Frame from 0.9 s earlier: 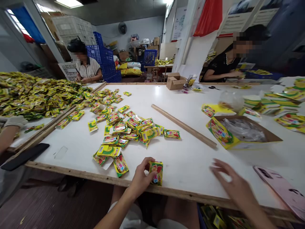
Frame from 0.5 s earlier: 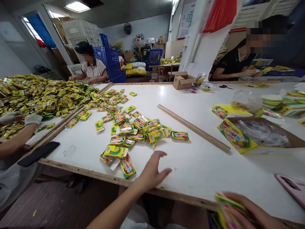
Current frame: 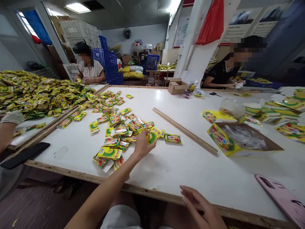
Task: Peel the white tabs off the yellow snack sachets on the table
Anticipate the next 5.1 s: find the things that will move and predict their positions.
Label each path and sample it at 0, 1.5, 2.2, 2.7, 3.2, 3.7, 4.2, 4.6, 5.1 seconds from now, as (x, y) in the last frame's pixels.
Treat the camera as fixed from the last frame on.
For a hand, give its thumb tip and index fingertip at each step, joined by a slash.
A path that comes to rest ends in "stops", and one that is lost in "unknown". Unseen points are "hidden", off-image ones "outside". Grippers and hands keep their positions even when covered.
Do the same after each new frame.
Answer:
yellow snack packet: (153, 135) (149, 176) (180, 189) hidden hidden hidden hidden hidden hidden
yellow snack packet: hidden (146, 143) (146, 143) (150, 141) (150, 177) stops
left hand: (156, 141)/(152, 133) (150, 164)/(151, 163) (151, 160)/(151, 157) (154, 146)/(153, 145) (154, 169)/(155, 173) (152, 169)/(151, 165) (152, 168)/(153, 167) (152, 164)/(152, 163) (152, 165)/(154, 166)
right hand: (184, 199)/(181, 189) (154, 166)/(152, 165) (176, 176)/(173, 174) unknown

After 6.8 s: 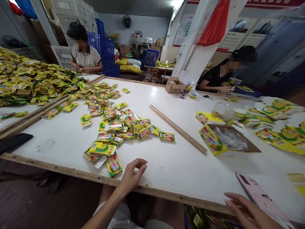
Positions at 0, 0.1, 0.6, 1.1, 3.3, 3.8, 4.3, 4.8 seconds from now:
yellow snack packet: (167, 136) (167, 136) (168, 137) (146, 173) hidden hidden hidden hidden
yellow snack packet: (114, 164) (114, 164) (114, 164) (114, 164) (122, 166) (140, 169) (144, 174) (145, 176)
left hand: (146, 164)/(147, 163) (146, 165)/(148, 164) (143, 164)/(145, 162) (146, 168)/(148, 162) (115, 167)/(129, 161) (140, 168)/(139, 158) (143, 168)/(143, 158) (145, 164)/(147, 161)

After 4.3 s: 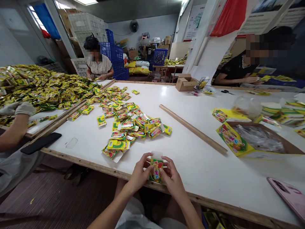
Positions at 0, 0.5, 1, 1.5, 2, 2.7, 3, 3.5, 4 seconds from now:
yellow snack packet: (156, 170) (157, 172) (157, 170) (171, 176) hidden hidden hidden hidden hidden
yellow snack packet: (118, 145) (118, 145) (118, 145) (118, 145) (122, 144) (154, 167) (155, 169) stops
left hand: (154, 165)/(154, 156) (157, 161)/(158, 159) (157, 157)/(158, 157) (149, 161)/(150, 152) (121, 146)/(123, 140) (151, 160)/(149, 151) (153, 162)/(155, 159) (152, 161)/(153, 156) (153, 159)/(154, 157)
right hand: (161, 167)/(161, 159) (162, 162)/(160, 160) (162, 158)/(161, 159) (178, 168)/(176, 168) (209, 193)/(207, 188) (164, 166)/(163, 159) (160, 161)/(157, 157) (158, 160)/(157, 157) (158, 160)/(157, 160)

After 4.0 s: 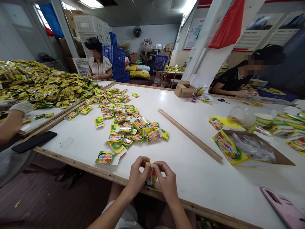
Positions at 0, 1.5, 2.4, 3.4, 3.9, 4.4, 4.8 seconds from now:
yellow snack packet: (153, 137) (157, 138) (154, 175) (155, 177) hidden hidden hidden
yellow snack packet: (105, 157) (105, 157) (105, 157) (105, 157) (108, 157) (142, 163) (157, 176)
left hand: (149, 164)/(150, 161) (156, 142)/(158, 136) (153, 165)/(157, 163) (155, 169)/(156, 166) (110, 164)/(113, 150) (146, 169)/(138, 155) (154, 171)/(151, 162)
right hand: (154, 165)/(153, 165) (186, 186)/(184, 182) (160, 165)/(160, 162) (158, 168)/(156, 166) unknown

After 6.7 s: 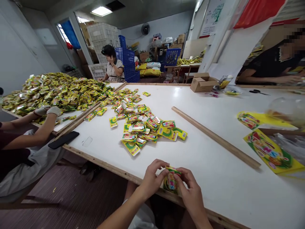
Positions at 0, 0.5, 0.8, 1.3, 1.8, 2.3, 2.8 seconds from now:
yellow snack packet: (130, 137) (129, 137) (130, 139) (169, 174) (170, 177) (171, 178) (172, 181)
left hand: (166, 168)/(169, 164) (124, 140)/(123, 139) (124, 141)/(125, 141) (162, 166)/(165, 168) (165, 165)/(167, 163) (170, 165)/(168, 162) (170, 167)/(170, 165)

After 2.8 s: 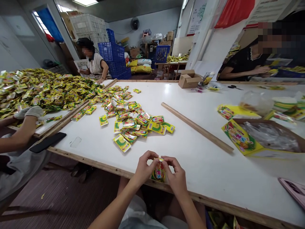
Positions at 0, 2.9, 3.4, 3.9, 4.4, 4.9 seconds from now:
yellow snack packet: (122, 143) (153, 166) stops
left hand: (158, 159)/(158, 157) (154, 160)/(147, 151) (155, 162)/(153, 159) (153, 158)/(151, 156) (154, 158)/(154, 160) (154, 155)/(155, 157)

